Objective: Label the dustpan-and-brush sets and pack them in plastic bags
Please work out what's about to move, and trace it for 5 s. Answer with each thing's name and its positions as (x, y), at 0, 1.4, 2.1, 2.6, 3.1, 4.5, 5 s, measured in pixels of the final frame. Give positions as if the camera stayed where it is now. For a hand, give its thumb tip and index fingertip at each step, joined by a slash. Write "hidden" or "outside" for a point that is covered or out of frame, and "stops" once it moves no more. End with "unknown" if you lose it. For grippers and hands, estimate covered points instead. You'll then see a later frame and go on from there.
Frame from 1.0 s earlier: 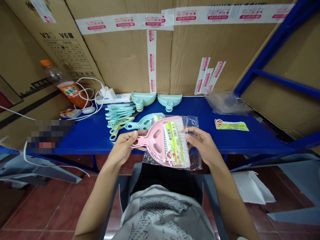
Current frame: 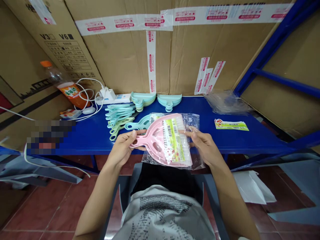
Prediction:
pink dustpan-and-brush set in clear bag: (166, 140) (163, 130) (166, 129) (167, 134) (169, 134) hidden (198, 113)
left hand: (141, 131)/(147, 133) (137, 127)/(145, 130) (141, 129)/(147, 132) (143, 130)/(149, 133) (141, 129)/(148, 132) (147, 136)/(154, 134) (145, 135)/(150, 133)
right hand: (190, 133)/(180, 131) (189, 134)/(192, 133) (191, 132)/(194, 118) (190, 134)/(182, 127) (205, 124)/(205, 110) unknown

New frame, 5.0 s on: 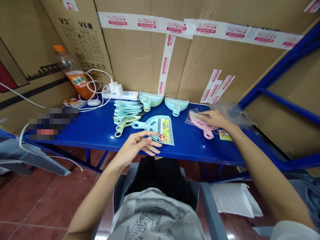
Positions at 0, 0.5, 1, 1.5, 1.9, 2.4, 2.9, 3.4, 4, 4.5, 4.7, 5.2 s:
pink dustpan-and-brush set in clear bag: (202, 121) (200, 119) (198, 113) (198, 109) (200, 109) (196, 108) (200, 109) stops
labeled blue dustpan-and-brush set: (158, 129) (158, 129) (158, 129) (158, 129) (158, 129) (158, 129) (158, 129) (158, 129) (163, 130) (167, 134) stops
clear plastic bag: hidden hidden hidden hidden hidden hidden hidden (226, 113) (222, 113) (208, 107) (188, 119) (163, 132)
left hand: (155, 137)/(159, 135) (154, 137)/(158, 136) (155, 136)/(158, 136) (153, 135)/(155, 135) (154, 136)/(156, 137) (141, 129)/(143, 128) (142, 131)/(147, 125) (141, 130)/(147, 126) (141, 130)/(148, 127) (147, 132)/(153, 126) (143, 126)/(146, 117) (140, 127)/(140, 123)
right hand: (199, 117)/(197, 115) (195, 123)/(194, 113) (191, 117)/(195, 108) (194, 115)/(193, 104) (197, 117)/(195, 111) (197, 111)/(195, 106) (204, 120)/(199, 118) (222, 117)/(223, 110) (222, 114)/(227, 109) (223, 103)/(219, 100) (202, 105)/(195, 105) (173, 112)/(168, 116)

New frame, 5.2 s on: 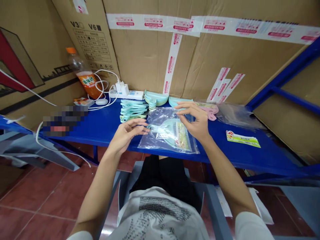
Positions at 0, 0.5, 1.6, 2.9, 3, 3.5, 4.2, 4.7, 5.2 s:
labeled blue dustpan-and-brush set: (174, 133) (174, 133) (183, 136) (180, 136) (180, 136) (179, 137) (178, 135) (176, 135) (176, 132)
clear plastic bag: (168, 131) (153, 131) (136, 133) (151, 137) (151, 137) (158, 138) (157, 136) (155, 135) (155, 134)
left hand: (146, 127)/(145, 122) (139, 126)/(132, 115) (125, 127)/(116, 117) (149, 136)/(148, 122) (150, 138)/(150, 122) (155, 136)/(157, 124) (153, 137)/(153, 123) (156, 134)/(152, 124) (153, 130)/(146, 123)
right hand: (179, 112)/(173, 116) (183, 114)/(178, 106) (169, 131)/(165, 126) (163, 135)/(158, 130) (163, 130)/(162, 128) (167, 132)/(164, 128) (188, 125)/(185, 123) (196, 128)/(192, 127) (189, 131)/(191, 133)

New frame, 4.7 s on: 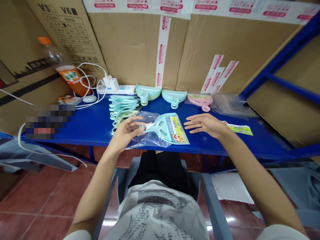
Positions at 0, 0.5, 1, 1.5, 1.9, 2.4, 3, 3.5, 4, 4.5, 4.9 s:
clear plastic bag: (148, 131) (148, 129) (152, 130) (150, 131) (149, 128) (147, 130) (155, 134) (156, 134) (161, 136) (165, 135) (166, 134)
left hand: (148, 129)/(144, 119) (145, 126)/(138, 118) (149, 128)/(144, 112) (145, 125)/(141, 115) (140, 123)/(134, 113) (142, 124)/(134, 114) (149, 127)/(143, 117) (146, 123)/(146, 120) (145, 121)/(145, 126) (145, 119)/(141, 131) (142, 118)/(144, 125)
right hand: (191, 120)/(186, 120) (183, 123)/(185, 126) (181, 121)/(181, 125) unknown

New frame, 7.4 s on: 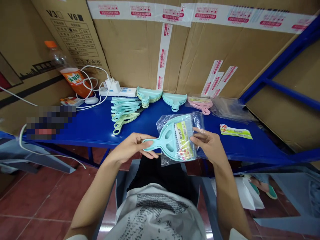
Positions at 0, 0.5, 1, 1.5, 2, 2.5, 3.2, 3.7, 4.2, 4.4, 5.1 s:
labeled blue dustpan-and-brush set: (174, 139) (207, 104) (198, 102) (202, 106) (199, 103) (202, 102) stops
clear plastic bag: (180, 138) (208, 101) (198, 101) (201, 104) (199, 101) (202, 100) stops
light blue dustpan: (149, 94) (149, 94) (149, 94) (149, 94) (149, 94) (152, 94) (156, 125) (163, 124) (167, 126) stops
light blue hand brush: hidden hidden hidden hidden hidden hidden hidden (126, 102) (126, 101) (125, 103) (173, 111)
left hand: (158, 143)/(161, 142) (211, 124)/(211, 125) (215, 109)/(217, 108) (190, 99)/(194, 100) (142, 84)/(142, 85) (146, 98)/(145, 99) (145, 146)/(149, 148) (140, 132)/(146, 131) (118, 101)/(116, 102) (121, 104)/(117, 102) (137, 126)/(142, 127)
right hand: (189, 137)/(189, 128) (213, 88)/(209, 87) (196, 98)/(193, 99) (193, 101)/(192, 98) (194, 88)/(192, 87) (177, 106)/(172, 109) (191, 123)/(183, 120) (177, 140)/(168, 133) (180, 138)/(171, 130) (181, 137)/(172, 129) (199, 112)/(185, 108)

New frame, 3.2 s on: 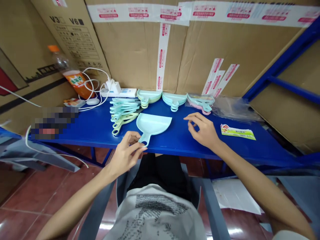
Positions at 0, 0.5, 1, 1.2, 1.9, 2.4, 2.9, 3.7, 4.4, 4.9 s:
light blue dustpan: (153, 125) (160, 124) (162, 126) (162, 126) (162, 126) (162, 126) (165, 127) (169, 128) (171, 130) (166, 127)
light blue hand brush: hidden (124, 102) (125, 102) (125, 104) (170, 111) (166, 123) (166, 123) (173, 124) (174, 127) (168, 123)
left hand: (143, 146)/(146, 149) (138, 132)/(145, 131) (117, 102)/(116, 102) (121, 104)/(117, 103) (133, 126)/(137, 127) (147, 128)/(149, 130) (155, 136)/(147, 136) (159, 144)/(163, 143) (160, 147)/(165, 148) (143, 132)/(148, 136)
right hand: (190, 123)/(182, 120) (176, 140)/(167, 134) (178, 138)/(170, 130) (180, 138)/(171, 129) (196, 112)/(184, 108) (178, 130)/(177, 123) (173, 136)/(172, 129) (167, 144)/(158, 142) (172, 140)/(163, 138) (173, 137)/(166, 133)

